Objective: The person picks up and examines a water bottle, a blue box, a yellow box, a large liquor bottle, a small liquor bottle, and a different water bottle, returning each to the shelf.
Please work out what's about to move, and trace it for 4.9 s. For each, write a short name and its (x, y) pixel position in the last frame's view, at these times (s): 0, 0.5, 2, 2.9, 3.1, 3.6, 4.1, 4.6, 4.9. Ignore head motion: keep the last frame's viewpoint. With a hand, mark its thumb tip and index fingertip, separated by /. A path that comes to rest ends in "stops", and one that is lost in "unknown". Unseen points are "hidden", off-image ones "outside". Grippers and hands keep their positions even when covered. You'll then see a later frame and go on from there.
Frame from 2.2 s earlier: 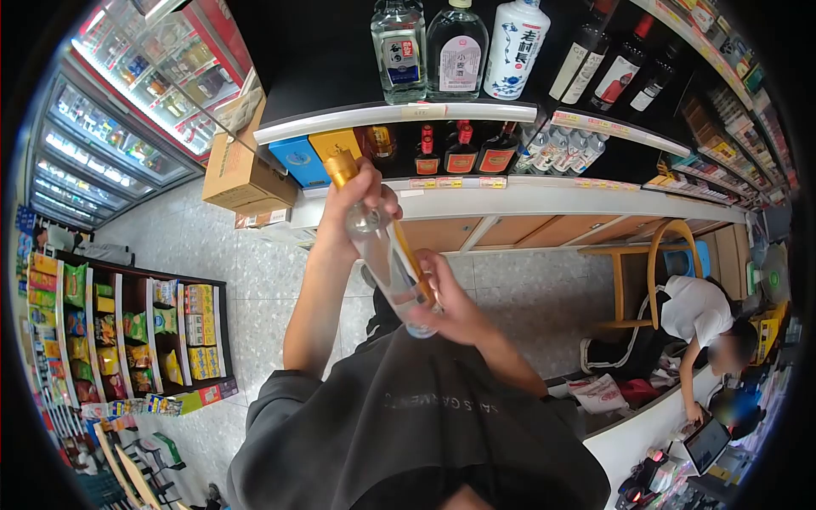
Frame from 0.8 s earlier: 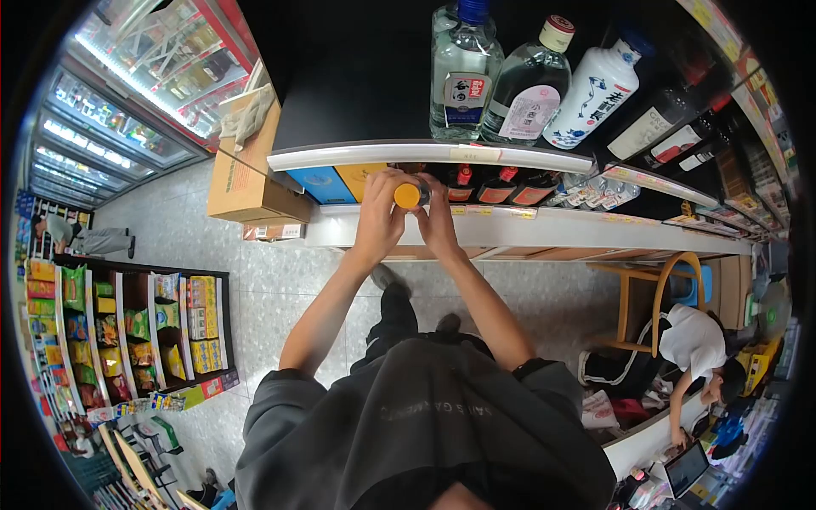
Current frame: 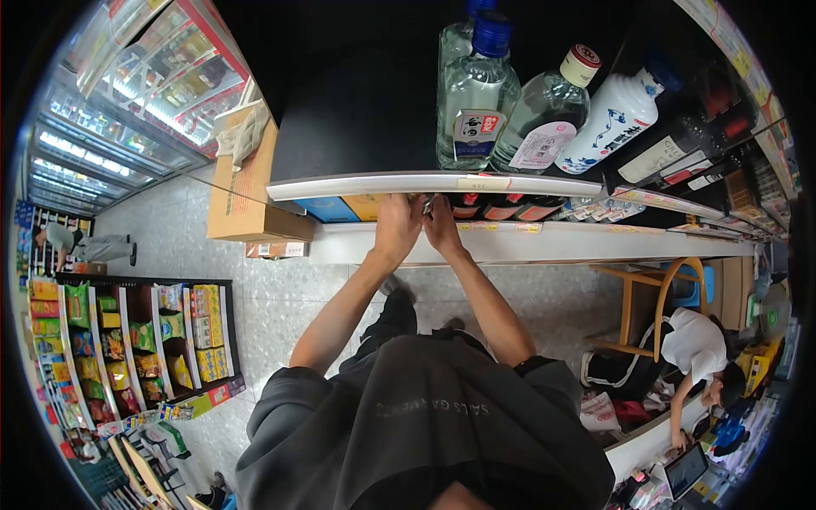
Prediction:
small dark liquor bottle with red cap: (467, 205) (467, 205) (466, 205) (488, 270) (479, 276) (509, 290) (605, 284) (643, 272) (693, 250)
left hand: (420, 200)/(412, 185) (412, 292)/(410, 261) (473, 211)/(463, 190) (484, 239)/(481, 218) (474, 227)/(487, 207) (519, 253)/(516, 243) (626, 267)/(630, 251) (667, 268)/(667, 244) (661, 278)/(661, 261)
right hand: (418, 215)/(428, 191) (413, 212)/(431, 185) (510, 318)/(510, 313) (501, 259)/(457, 266) (511, 278)/(466, 273) (540, 289)/(518, 280) (611, 299)/(606, 266) (653, 282)/(647, 260) (708, 261)/(701, 238)

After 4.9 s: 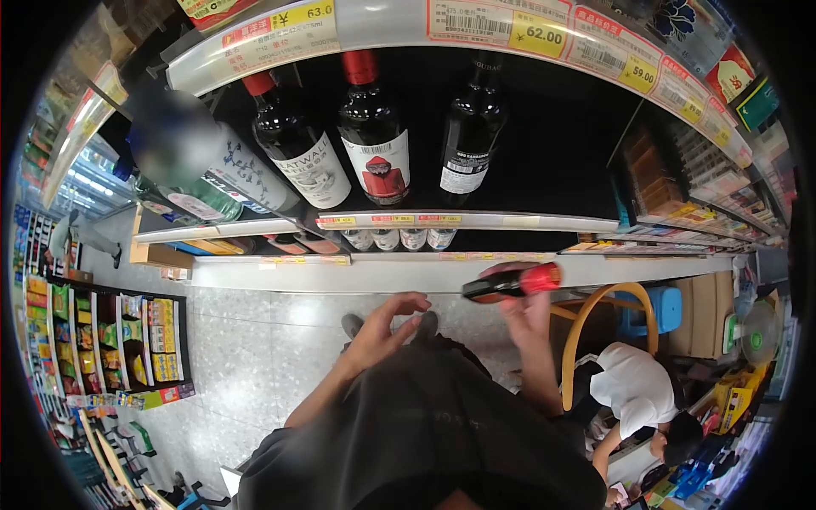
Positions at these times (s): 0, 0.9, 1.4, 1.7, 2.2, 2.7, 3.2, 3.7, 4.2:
small dark liquor bottle with red cap: (507, 284) (386, 306) (348, 313) (545, 223) (529, 117) hidden hidden hidden hidden
small dark liquor bottle with red cap: hidden hidden hidden hidden hidden hidden hidden (210, 301) (203, 327)
left hand: (419, 322)/(425, 301) (373, 334)/(365, 302) (342, 337)/(337, 309) (354, 331)/(353, 312) (375, 335)/(374, 321) (288, 295)/(285, 283) (261, 229)/(264, 224) (198, 275)/(206, 270) (185, 292)/(209, 288)
right hand: (499, 304)/(504, 266) (393, 324)/(395, 287) (360, 329)/(372, 294) (547, 230)/(572, 205) (510, 137)/(520, 112) (519, 149)/(529, 125) (398, 339)/(402, 332) (255, 309)/(248, 310) (210, 335)/(203, 327)

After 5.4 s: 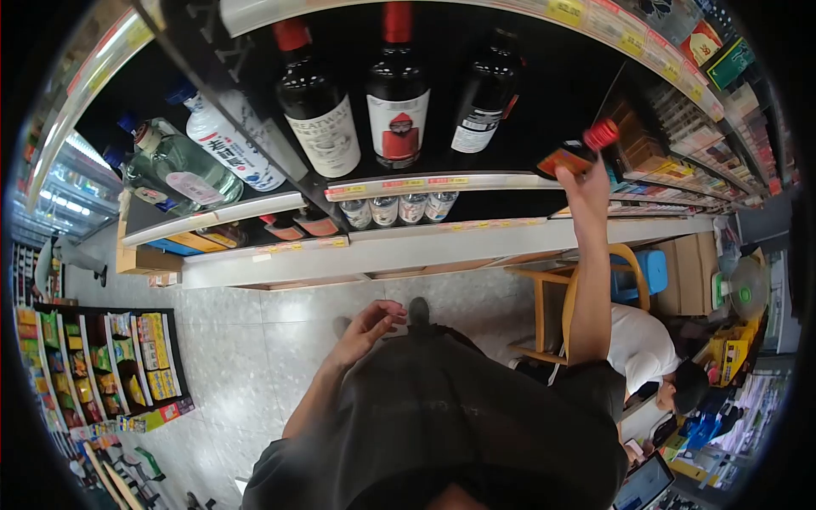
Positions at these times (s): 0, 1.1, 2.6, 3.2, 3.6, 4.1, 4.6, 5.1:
small dark liquor bottle with red cap: (574, 154) (516, 117) hidden hidden hidden hidden hidden hidden
clear liquor bottle with blue cap: (147, 182) (147, 182) (150, 188) (84, 249) (140, 324) (164, 320) (165, 340) (169, 337)
left hand: (391, 318)/(399, 310) (398, 317)/(401, 306) (147, 167)/(136, 151) (70, 240)/(67, 235) (92, 300)/(98, 292) (124, 289)/(146, 266) (134, 299)/(141, 303) (138, 303)/(146, 306)
right hand: (557, 166)/(573, 143) (504, 138)/(522, 113) (260, 334)/(266, 348) (223, 313)/(220, 323) (176, 327)/(151, 349) (184, 356)/(186, 319) (191, 361)/(197, 328) (176, 367)/(185, 342)

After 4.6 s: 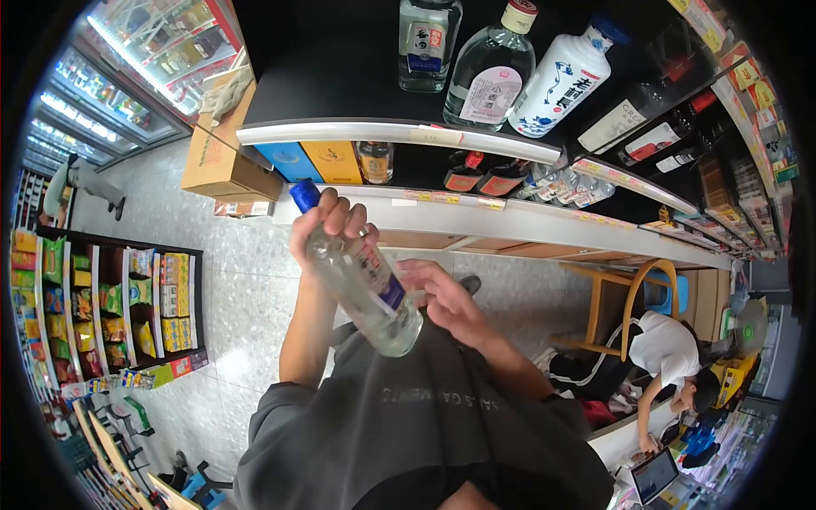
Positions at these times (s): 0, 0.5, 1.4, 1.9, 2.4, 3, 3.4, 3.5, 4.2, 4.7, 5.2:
clear liquor bottle with blue cap: (363, 280) (371, 276) (420, 174) (407, 169) hidden hidden hidden hidden (420, 149) stops
clear liquor bottle with blue cap: (427, 41) (427, 41) (427, 41) (427, 41) (427, 41) (427, 41) (427, 41) (427, 41) (400, 36) (368, 219) (389, 214)
left hand: (308, 209)/(321, 218) (326, 216)/(336, 224) (418, 176)/(429, 163) (412, 176)/(405, 143) (376, 266)/(365, 239) (359, 271)/(349, 248) (335, 194)/(326, 154) (348, 119)/(327, 71) (422, 68)/(392, 12) (313, 239)/(391, 144) (303, 185)/(386, 115)
right hand: (416, 313)/(403, 269) (393, 323)/(367, 287) (414, 167)/(424, 149) (405, 167)/(417, 148) (404, 155)/(409, 151) (403, 153)/(413, 145) (398, 184)/(419, 162) (388, 225)/(394, 203) (452, 263)/(436, 241) (437, 227)/(323, 288) (395, 280)/(384, 235)

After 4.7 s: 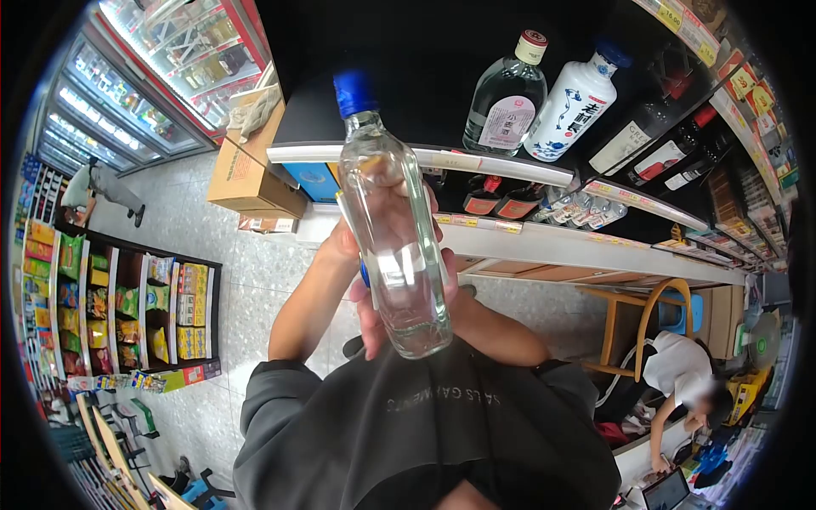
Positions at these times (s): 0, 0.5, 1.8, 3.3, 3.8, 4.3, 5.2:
clear liquor bottle with blue cap: (394, 236) (415, 233) (414, 255) (434, 193) stops
left hand: (347, 250)/(416, 168) (338, 202)/(412, 141) (399, 227)/(427, 217) (436, 178)/(423, 171) (390, 287)/(383, 274) (378, 350)/(380, 351) (515, 303)/(513, 297)
right hand: (458, 244)/(351, 298) (418, 293)/(408, 252) (413, 304)/(415, 258) (426, 206)/(445, 178) (447, 270)/(459, 251) (496, 356)/(495, 354) (578, 330)/(576, 326)

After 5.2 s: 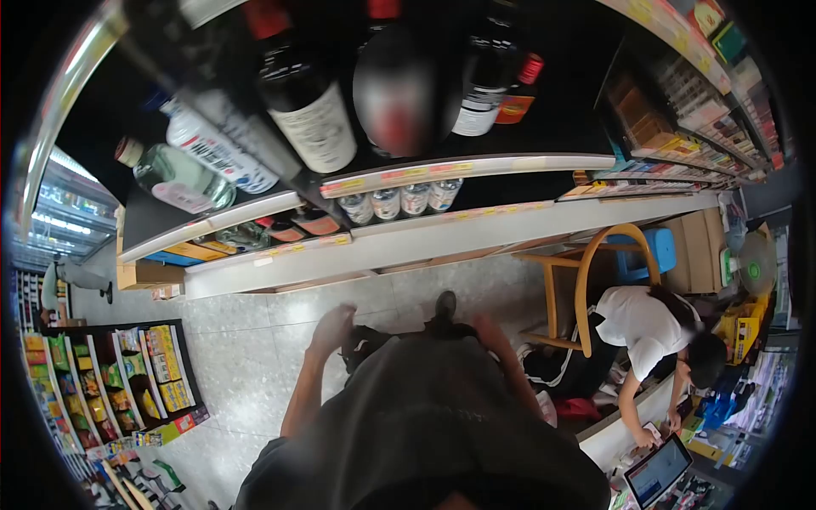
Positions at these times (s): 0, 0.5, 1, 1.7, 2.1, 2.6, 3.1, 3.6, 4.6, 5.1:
plastic water bottle with illustrated white label: (357, 208) (357, 208) (361, 208) (378, 265) (420, 339) (462, 337) (552, 250) (593, 100) (547, 59) (547, 59)
left hand: (354, 321)/(354, 314) (450, 189)/(443, 175) (368, 208)/(359, 183) (371, 278)/(366, 256) (377, 318)/(375, 254) (441, 280)/(461, 253) (602, 250)/(569, 183) (584, 232)/(588, 213) (362, 206)/(356, 189) (353, 177)/(349, 172)
right hand: (472, 323)/(472, 318) (503, 294)/(501, 285) (498, 290)/(493, 281) (455, 252)/(433, 250) (471, 351)/(406, 371) (489, 370)/(461, 339) (554, 309)/(540, 250) (581, 131)/(585, 91) (584, 200)/(596, 178) (513, 314)/(507, 303)

